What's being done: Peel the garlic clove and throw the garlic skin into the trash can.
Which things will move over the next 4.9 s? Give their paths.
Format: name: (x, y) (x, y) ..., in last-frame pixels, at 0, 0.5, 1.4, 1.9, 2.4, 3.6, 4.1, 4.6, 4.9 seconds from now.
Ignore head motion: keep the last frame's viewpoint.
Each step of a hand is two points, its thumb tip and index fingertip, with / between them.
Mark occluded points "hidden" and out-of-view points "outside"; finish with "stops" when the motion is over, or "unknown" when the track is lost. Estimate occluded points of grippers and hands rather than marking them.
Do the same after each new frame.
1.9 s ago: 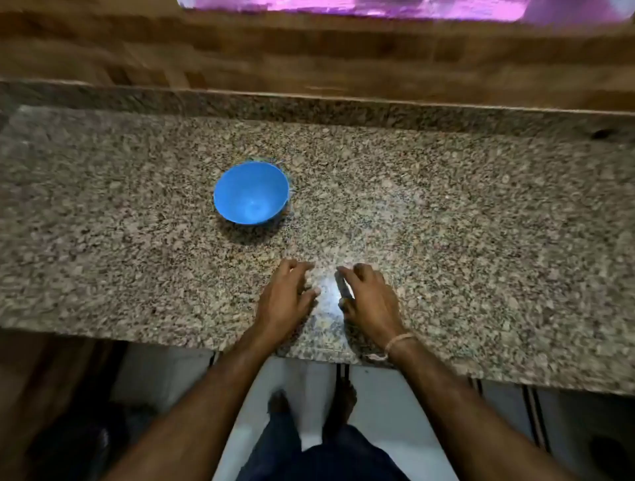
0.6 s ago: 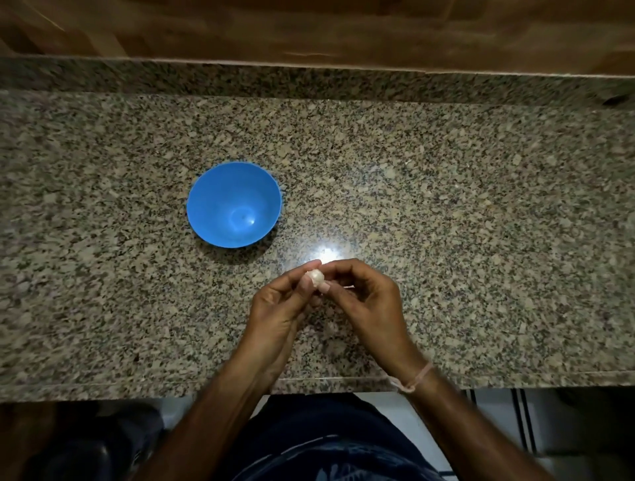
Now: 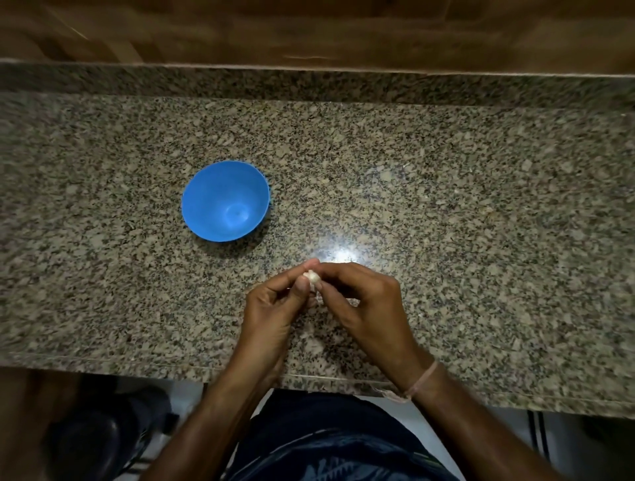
small garlic bulb: (313, 279) (328, 281) (301, 295) (281, 276) stops
garlic clove: hidden hidden hidden (310, 314) (309, 309) (287, 307) (288, 302) (289, 315) (291, 320)
left hand: (307, 279)/(313, 261) (326, 286)/(329, 263) (306, 300)/(303, 281) (285, 290)/(282, 261) (287, 311)/(271, 295) (281, 300)/(287, 315) (284, 299)/(288, 318) (285, 312)/(282, 321) (284, 316)/(285, 321)
right hand: (320, 282)/(316, 262) (337, 284)/(333, 267) (312, 286)/(307, 285) (314, 314)/(311, 315) (316, 310)/(313, 310) (289, 303)/(292, 317) (296, 298)/(297, 325) (291, 310)/(291, 320) (293, 322)/(296, 322)

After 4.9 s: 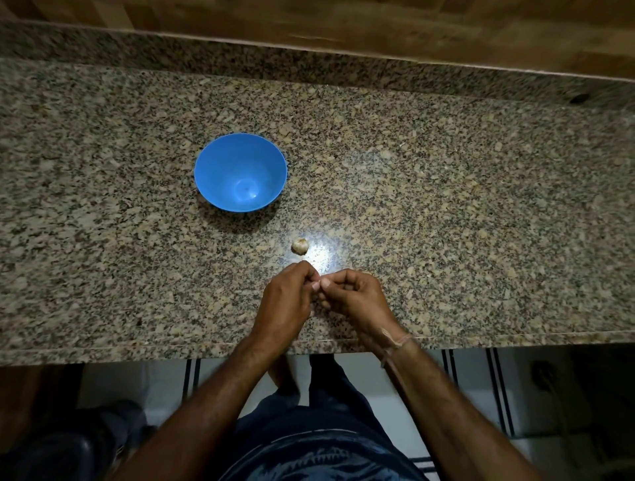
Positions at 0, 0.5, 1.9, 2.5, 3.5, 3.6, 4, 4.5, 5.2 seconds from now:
garlic clove: (319, 285) (323, 285) (320, 270) (336, 264) (345, 263) (344, 262) (346, 266) (344, 261) (343, 266)
left hand: (311, 282)/(315, 285) (318, 291)/(301, 265) (317, 272)/(318, 269) (337, 262)/(335, 262) (342, 261)/(342, 264) (340, 260)/(341, 263) (341, 261)/(343, 278) (334, 259)/(339, 271) (332, 259)/(342, 274)
right hand: (323, 286)/(322, 287) (324, 282)/(328, 282) (323, 268)/(318, 274) (340, 265)/(339, 261) (348, 265)/(342, 264) (348, 266)/(344, 261) (347, 263)/(354, 273) (347, 264)/(351, 278) (343, 265)/(347, 283)

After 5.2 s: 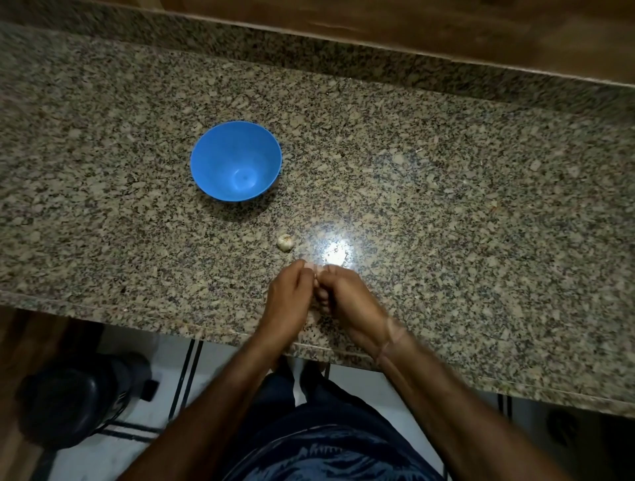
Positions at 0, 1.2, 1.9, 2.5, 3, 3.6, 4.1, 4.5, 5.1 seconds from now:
garlic clove: (316, 272) (302, 269) (292, 273) (297, 264) (299, 263) (299, 269) (275, 261) hidden hidden
papery garlic skin: hidden hidden hidden hidden (313, 275) (310, 267) (296, 273) (298, 281) (280, 280)
left hand: (306, 263)/(313, 280) (296, 259)/(300, 270) (288, 269)/(292, 268) (298, 260)/(299, 257) (296, 263)/(300, 264) (296, 265)/(300, 265) (272, 261)/(276, 256) (291, 279)/(292, 262) (275, 274)/(272, 281)
right hand: (318, 271)/(316, 290) (308, 260)/(306, 283) (293, 271)/(293, 282) (306, 262)/(304, 268) (320, 273)/(314, 271) (313, 266)/(310, 271) (305, 272)/(303, 271) (310, 282)/(311, 264) (298, 275)/(295, 270)

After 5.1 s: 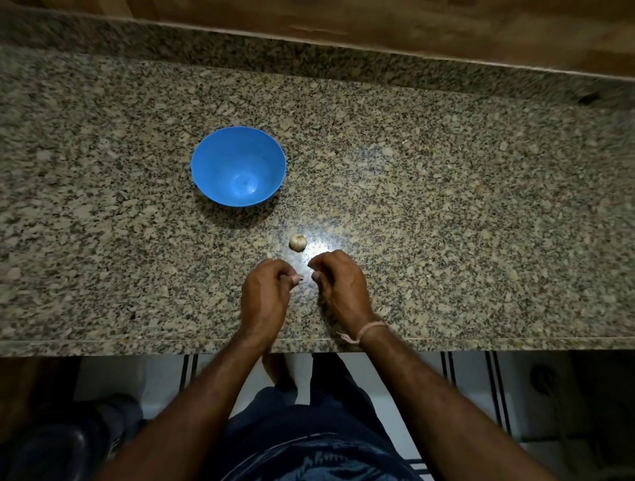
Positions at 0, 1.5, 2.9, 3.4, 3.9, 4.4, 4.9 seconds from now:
papery garlic skin: (301, 279) outside outside hidden hidden hidden hidden
left hand: (294, 274)/(294, 281) outside outside outside outside (7, 471)/outside (262, 283)/(250, 266)
right hand: (317, 271)/(313, 267) outside outside outside outside (24, 460)/(45, 408) (301, 276)/(301, 250)

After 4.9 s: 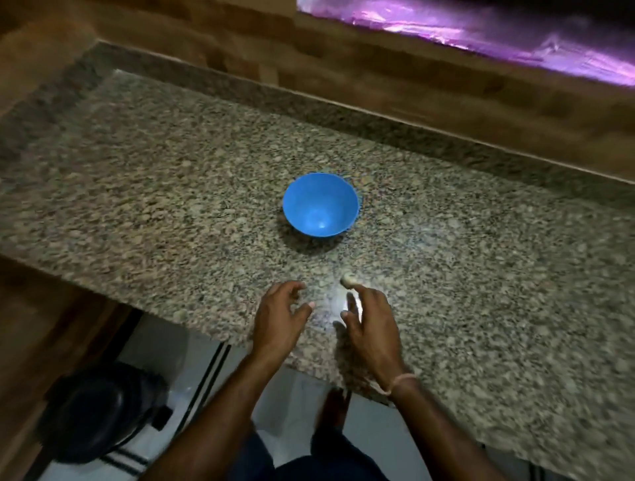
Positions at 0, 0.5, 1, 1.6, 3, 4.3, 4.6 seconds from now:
small garlic bulb: (348, 282) (348, 282) (348, 282) (354, 285) (383, 290) (377, 301) (370, 302)
garlic clove: hidden (320, 283) (318, 250) (315, 211) stops
left hand: (311, 304)/(305, 286) (323, 279)/(321, 282) (318, 214)/(317, 197) (350, 276)/(348, 283) (386, 289)/(388, 282) (385, 302)/(383, 294) (380, 305)/(375, 289)
right hand: (345, 310)/(351, 287) (358, 295)/(361, 262) (357, 290)/(362, 253) (355, 288)/(359, 276) (391, 293)/(391, 292) (391, 297)/(387, 295) (388, 304)/(385, 302)

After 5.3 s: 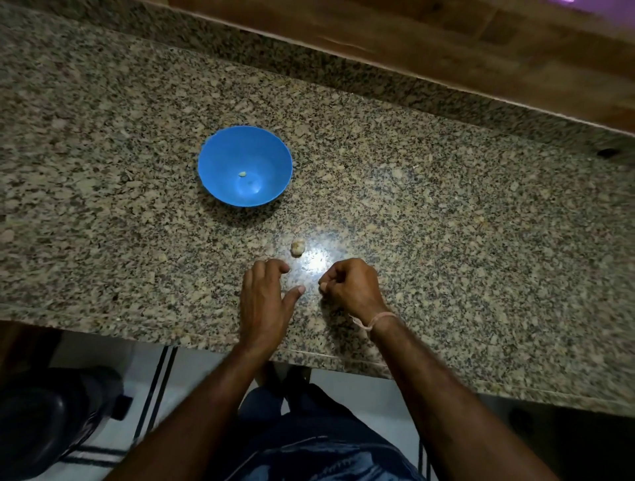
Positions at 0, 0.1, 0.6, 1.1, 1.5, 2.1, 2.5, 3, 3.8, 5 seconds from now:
garlic clove: (321, 292) (321, 292) (318, 281) (317, 276) (318, 276) (312, 273) (315, 272) (322, 276) (322, 278) (316, 273)
left hand: (301, 287)/(286, 271) (302, 289)/(286, 272) (312, 278)/(313, 278) (313, 270)/(311, 277) (311, 273)/(310, 284) (308, 267)/(311, 283) (311, 263)/(310, 282) (318, 275)/(318, 276) (319, 276)/(321, 277) (316, 268)/(314, 274)
right hand: (324, 288)/(323, 288) (325, 289)/(321, 290) (319, 281)/(316, 288) (321, 273)/(322, 288) (321, 271)/(326, 288) (317, 270)/(320, 285) (321, 268)/(322, 282) (327, 267)/(325, 279) (330, 270)/(328, 280) (318, 270)/(315, 285)

